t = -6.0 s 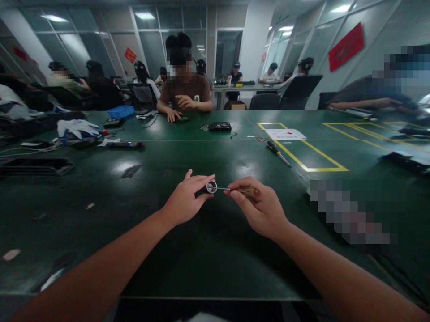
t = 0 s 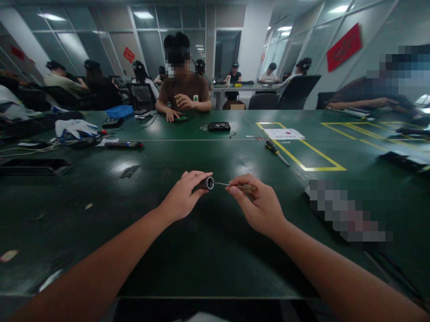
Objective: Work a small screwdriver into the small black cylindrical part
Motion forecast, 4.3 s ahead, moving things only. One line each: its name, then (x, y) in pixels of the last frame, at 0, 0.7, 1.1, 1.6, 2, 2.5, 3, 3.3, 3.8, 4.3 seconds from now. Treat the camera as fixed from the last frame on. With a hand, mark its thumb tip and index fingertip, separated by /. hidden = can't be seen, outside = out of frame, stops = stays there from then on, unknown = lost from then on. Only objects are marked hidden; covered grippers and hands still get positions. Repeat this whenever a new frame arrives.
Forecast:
small amber-handled screwdriver: (236, 187) (238, 186) (237, 183) (237, 181) (237, 178) (236, 182) (233, 184) (232, 187) (232, 189) (228, 193)
left hand: (206, 188)/(212, 176) (202, 183)/(210, 175) (202, 183)/(209, 175) (202, 182)/(208, 174) (202, 183)/(208, 175) (200, 182)/(207, 174) (201, 183)/(208, 176) (201, 184)/(208, 176) (205, 193)/(212, 179) (207, 191)/(211, 187)
right hand: (230, 188)/(229, 186) (232, 188)/(231, 186) (234, 183)/(233, 182) (236, 180)/(233, 178) (242, 172)/(240, 173) (231, 184)/(230, 180) (229, 185)/(224, 188) (230, 187)/(225, 189) (230, 189)/(223, 190) (226, 194)/(220, 194)

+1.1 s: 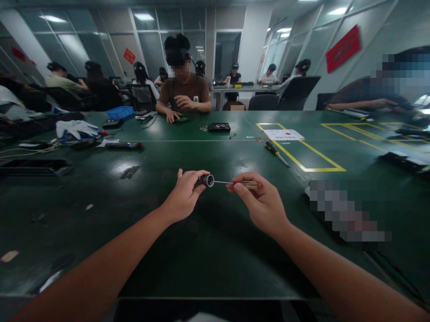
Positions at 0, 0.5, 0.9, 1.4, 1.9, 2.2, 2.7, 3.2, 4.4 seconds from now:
small black cylinder with silver rim: (208, 181) (208, 180) (208, 180) (207, 180) (206, 181) (206, 182) (207, 187) stops
small amber-handled screwdriver: (237, 184) (237, 181) (237, 179) (236, 183) (233, 185) (232, 188) (232, 190) (228, 194) (228, 193)
left hand: (202, 183)/(209, 176) (202, 183)/(209, 175) (202, 183)/(208, 176) (200, 183)/(207, 174) (202, 184)/(208, 177) (201, 185)/(208, 177) (205, 194)/(212, 179) (207, 192)/(211, 187) (205, 190)/(209, 187)
right hand: (234, 184)/(233, 183) (236, 180)/(233, 178) (242, 172)/(240, 174) (231, 184)/(230, 181) (229, 186)/(224, 189) (230, 188)/(225, 190) (230, 190)/(223, 191) (226, 194)/(220, 195) (225, 194)/(219, 195)

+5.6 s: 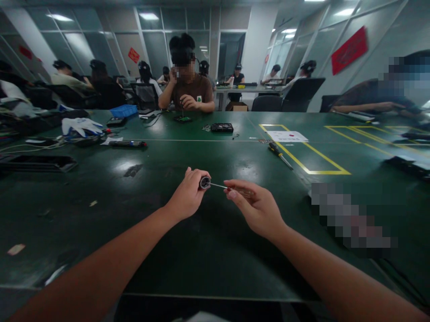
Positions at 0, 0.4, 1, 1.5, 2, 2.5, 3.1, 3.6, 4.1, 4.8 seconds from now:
small amber-handled screwdriver: (232, 190) (234, 182) (232, 188) (234, 188) (234, 190) (233, 185) (232, 188) (234, 188) stops
right hand: (230, 194)/(224, 184) (240, 181)/(234, 179) (231, 191)/(225, 185) (232, 191)/(226, 185) (232, 194)/(225, 187) (235, 187)/(229, 183) (232, 191)/(225, 185) (232, 192)/(226, 185) (238, 183)/(233, 178) (234, 188)/(228, 183)

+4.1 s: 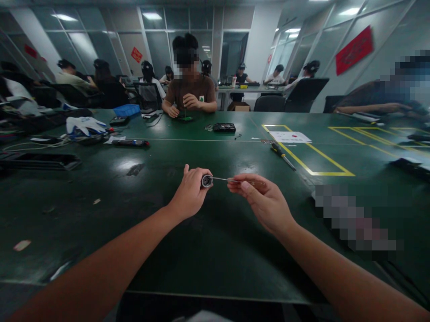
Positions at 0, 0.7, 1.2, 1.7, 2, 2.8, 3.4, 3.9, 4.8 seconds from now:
small amber-handled screwdriver: (237, 182) (237, 185) (236, 186) (235, 189) (233, 194) (239, 182) (236, 191) (235, 191) (234, 194)
right hand: (241, 183)/(235, 178) (236, 188)/(230, 183) (240, 185)/(234, 182) (233, 193)/(227, 186) (230, 200)/(219, 191) (242, 183)/(236, 180) (234, 195)/(227, 189) (234, 194)/(227, 187) (232, 200)/(222, 192)

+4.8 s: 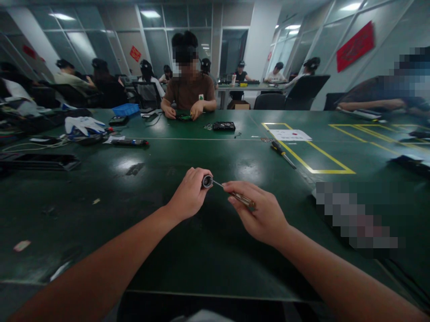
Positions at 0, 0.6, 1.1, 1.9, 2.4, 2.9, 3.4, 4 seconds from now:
right hand: (232, 199)/(222, 191) (234, 189)/(227, 185) (231, 195)/(224, 189) (233, 192)/(226, 186) (235, 189)/(229, 185) (230, 197)/(223, 190) (229, 193)/(222, 191) (226, 194)/(216, 193)

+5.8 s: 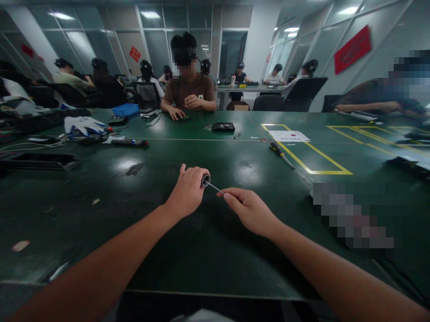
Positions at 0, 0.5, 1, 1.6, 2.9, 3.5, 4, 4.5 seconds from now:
right hand: (225, 194)/(216, 196) (225, 192)/(217, 195) (224, 194)/(217, 197) (223, 195)/(216, 198) (221, 196)/(215, 201) (221, 196)/(215, 200) (219, 198)/(215, 203) (218, 200)/(215, 205)

